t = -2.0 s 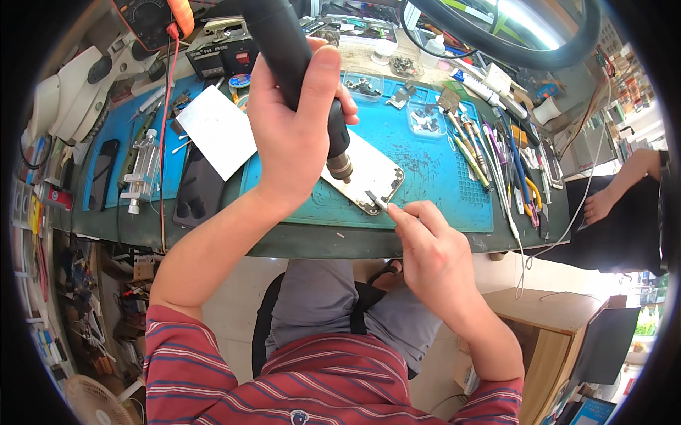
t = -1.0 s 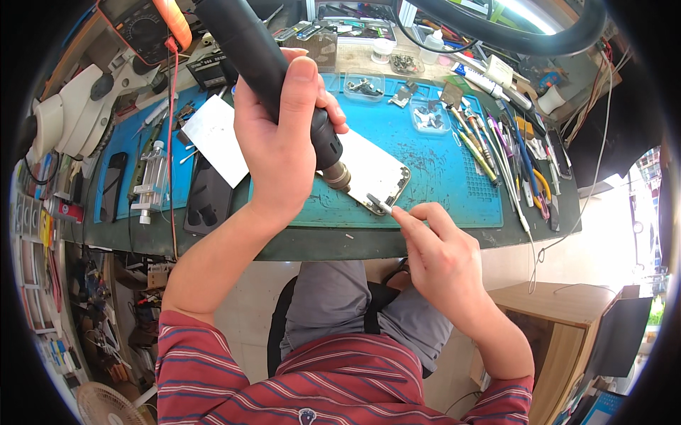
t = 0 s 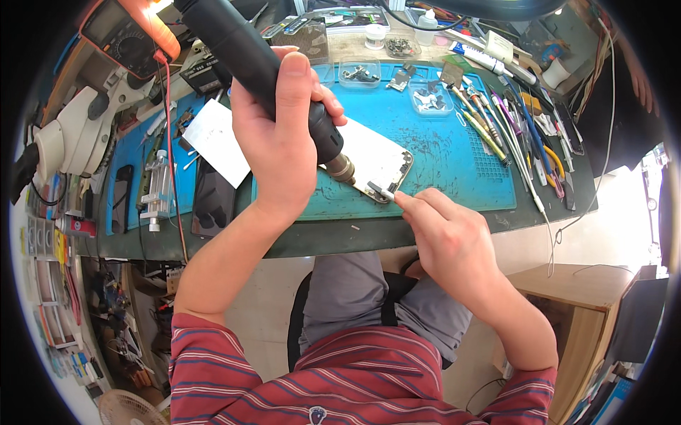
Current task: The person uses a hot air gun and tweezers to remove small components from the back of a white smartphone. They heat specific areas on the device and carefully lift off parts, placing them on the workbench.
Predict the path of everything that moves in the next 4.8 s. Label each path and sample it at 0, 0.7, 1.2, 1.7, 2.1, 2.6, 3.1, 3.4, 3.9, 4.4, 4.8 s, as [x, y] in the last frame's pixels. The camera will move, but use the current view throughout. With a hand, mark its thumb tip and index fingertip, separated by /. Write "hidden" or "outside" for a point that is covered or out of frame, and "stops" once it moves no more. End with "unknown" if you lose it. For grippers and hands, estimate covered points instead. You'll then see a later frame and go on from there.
black hot air gun: [275, 87] [254, 86] [266, 85] [269, 86] [272, 85] [266, 85] [268, 85] [270, 85] [271, 83] [268, 83] [261, 79]
left hand: [291, 60]/[299, 51] [269, 56]/[279, 47] [286, 56]/[289, 54] [293, 58]/[293, 58] [292, 59]/[295, 58] [286, 57]/[287, 57] [284, 58]/[291, 53] [291, 58]/[297, 53] [294, 56]/[294, 59] [291, 57]/[291, 58] [282, 56]/[285, 55]

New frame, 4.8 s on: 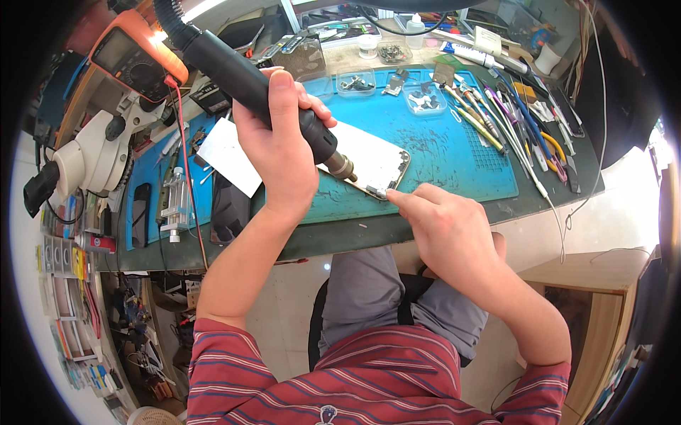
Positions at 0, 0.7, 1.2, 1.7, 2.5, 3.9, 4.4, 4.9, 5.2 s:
black hot air gun: [264, 98] [196, 127] [136, 204] [172, 176] [246, 117] [237, 124] [222, 127] stops
yellow-handled blade tool: [386, 197] [387, 174] [380, 149] [417, 164] [392, 194] [372, 188] [441, 98] [444, 78] [444, 78]
left hand: [279, 76]/[282, 75] [169, 94]/[202, 75] [109, 188]/[137, 152] [153, 145]/[178, 119] [262, 94]/[267, 79] [223, 97]/[230, 84] [203, 100]/[212, 86] stops
right hand: [418, 219]/[400, 197] [398, 191]/[390, 170] [392, 146]/[386, 140] [433, 172]/[422, 156] [435, 210]/[406, 189] [420, 209]/[372, 186] [456, 107]/[422, 81] [444, 81]/[441, 74] [429, 84]/[443, 83]

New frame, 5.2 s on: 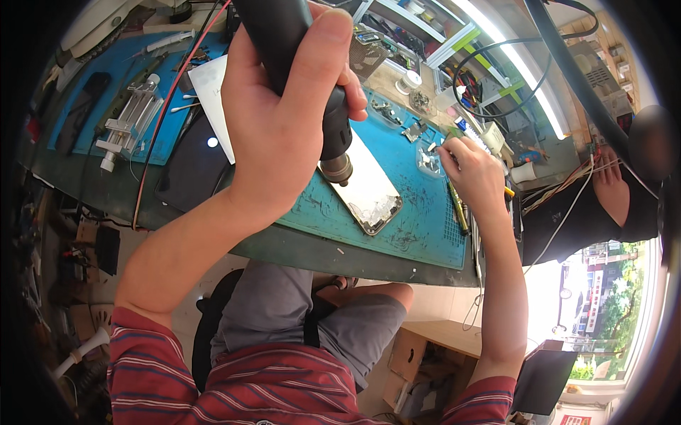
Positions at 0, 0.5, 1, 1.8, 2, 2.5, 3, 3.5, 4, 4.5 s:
black hot air gun: [301, 72] [299, 74] [301, 75] [303, 75] [306, 75] [304, 77] [298, 71] [292, 69] [294, 65] [320, 74]
yellow-handled blade tool: [458, 152] [452, 158] [456, 161] [447, 148] [442, 148] [447, 149] [457, 154] [430, 200] [417, 209] [451, 232]
right hand: [443, 149]/[453, 154] [444, 155]/[451, 148] [443, 150]/[444, 150] [452, 149]/[455, 149] [450, 147]/[448, 148] [444, 152]/[448, 149] [455, 146]/[452, 139] [397, 215]/[421, 184] [388, 224]/[413, 164] [444, 236]/[444, 214]

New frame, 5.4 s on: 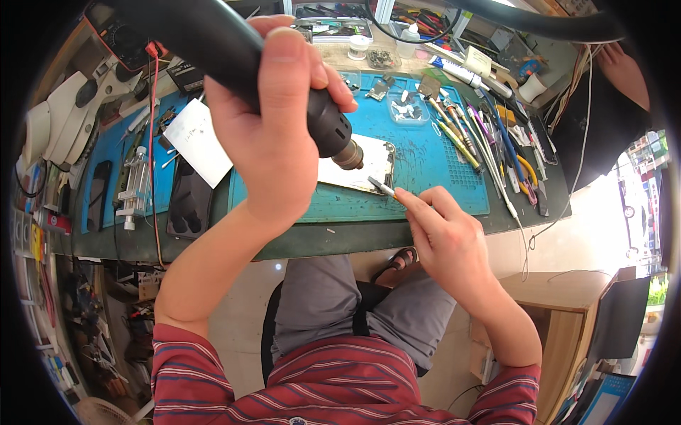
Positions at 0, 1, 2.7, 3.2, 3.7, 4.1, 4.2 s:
black hot air gun: [261, 76] [294, 76] [163, 116] [208, 90] [252, 78] [289, 68] [300, 68]
yellow-handled blade tool: [392, 193] [384, 191] [398, 180] [384, 188] [374, 188] stops
left hand: [276, 42]/[289, 22] [323, 52]/[313, 43] [131, 68]/[172, 47] [198, 37]/[230, 27] [269, 34]/[272, 32] [320, 39]/[309, 38] [330, 42]/[318, 41]
right hand: [418, 221]/[402, 195] [415, 230]/[400, 192] [424, 196]/[407, 177] [411, 218]/[396, 191] [395, 233]/[386, 191] stops

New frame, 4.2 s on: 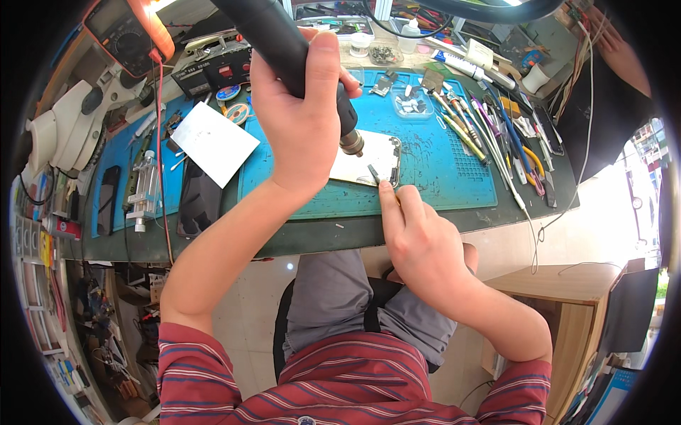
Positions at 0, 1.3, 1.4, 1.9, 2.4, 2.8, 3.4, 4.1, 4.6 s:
black hot air gun: [302, 66] [311, 69] [310, 68] [306, 65] [308, 68] [308, 68] [186, 86] [144, 130] [156, 122]
yellow-handled blade tool: [383, 184] [381, 182] [381, 182] [381, 181] [380, 181] [378, 180] [384, 137] [432, 76] [414, 139]
dark glass shard: hidden hidden hidden hidden hidden [366, 159] [366, 159] [405, 89] hidden
left hand: [330, 39]/[319, 40] [342, 45]/[329, 49] [341, 45]/[328, 47] [337, 42]/[324, 45] [340, 45]/[326, 49] [338, 43]/[325, 48] [182, 38]/[198, 42] [117, 87]/[150, 70] [133, 80]/[165, 64]
right hand: [404, 227]/[393, 186] [403, 226]/[394, 185] [401, 226]/[394, 184] [404, 223]/[394, 184] [397, 221]/[389, 183] [398, 220]/[392, 178] [404, 162]/[392, 138] [408, 87]/[410, 87] [399, 150]/[405, 116]

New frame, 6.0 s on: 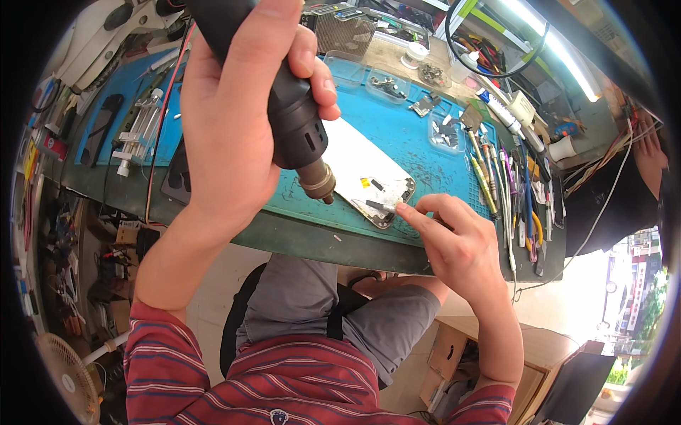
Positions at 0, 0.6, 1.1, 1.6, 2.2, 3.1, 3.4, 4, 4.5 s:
black hot air gun: [271, 80] [290, 81] [295, 82] [288, 80] [282, 81] [189, 107] [152, 116] [162, 121] [211, 96]
yellow-handled blade tool: [396, 210] [389, 209] [389, 207] [388, 206] [388, 207] [383, 192] [363, 213] [440, 160] [385, 203]
left hand: [267, 1]/[297, 6] [316, 41]/[320, 34] [327, 40]/[322, 39] [319, 44]/[318, 37] [312, 46]/[312, 39] [182, 51]/[210, 40] [136, 64]/[172, 50] [149, 70]/[182, 59] [202, 40]/[234, 31]
right hand: [433, 234]/[407, 207] [422, 233]/[400, 207] [422, 233]/[398, 203] [424, 235]/[397, 204] [424, 232]/[398, 203] [388, 211]/[381, 187] [371, 195]/[370, 177] [439, 168]/[438, 149] [419, 222]/[398, 200]

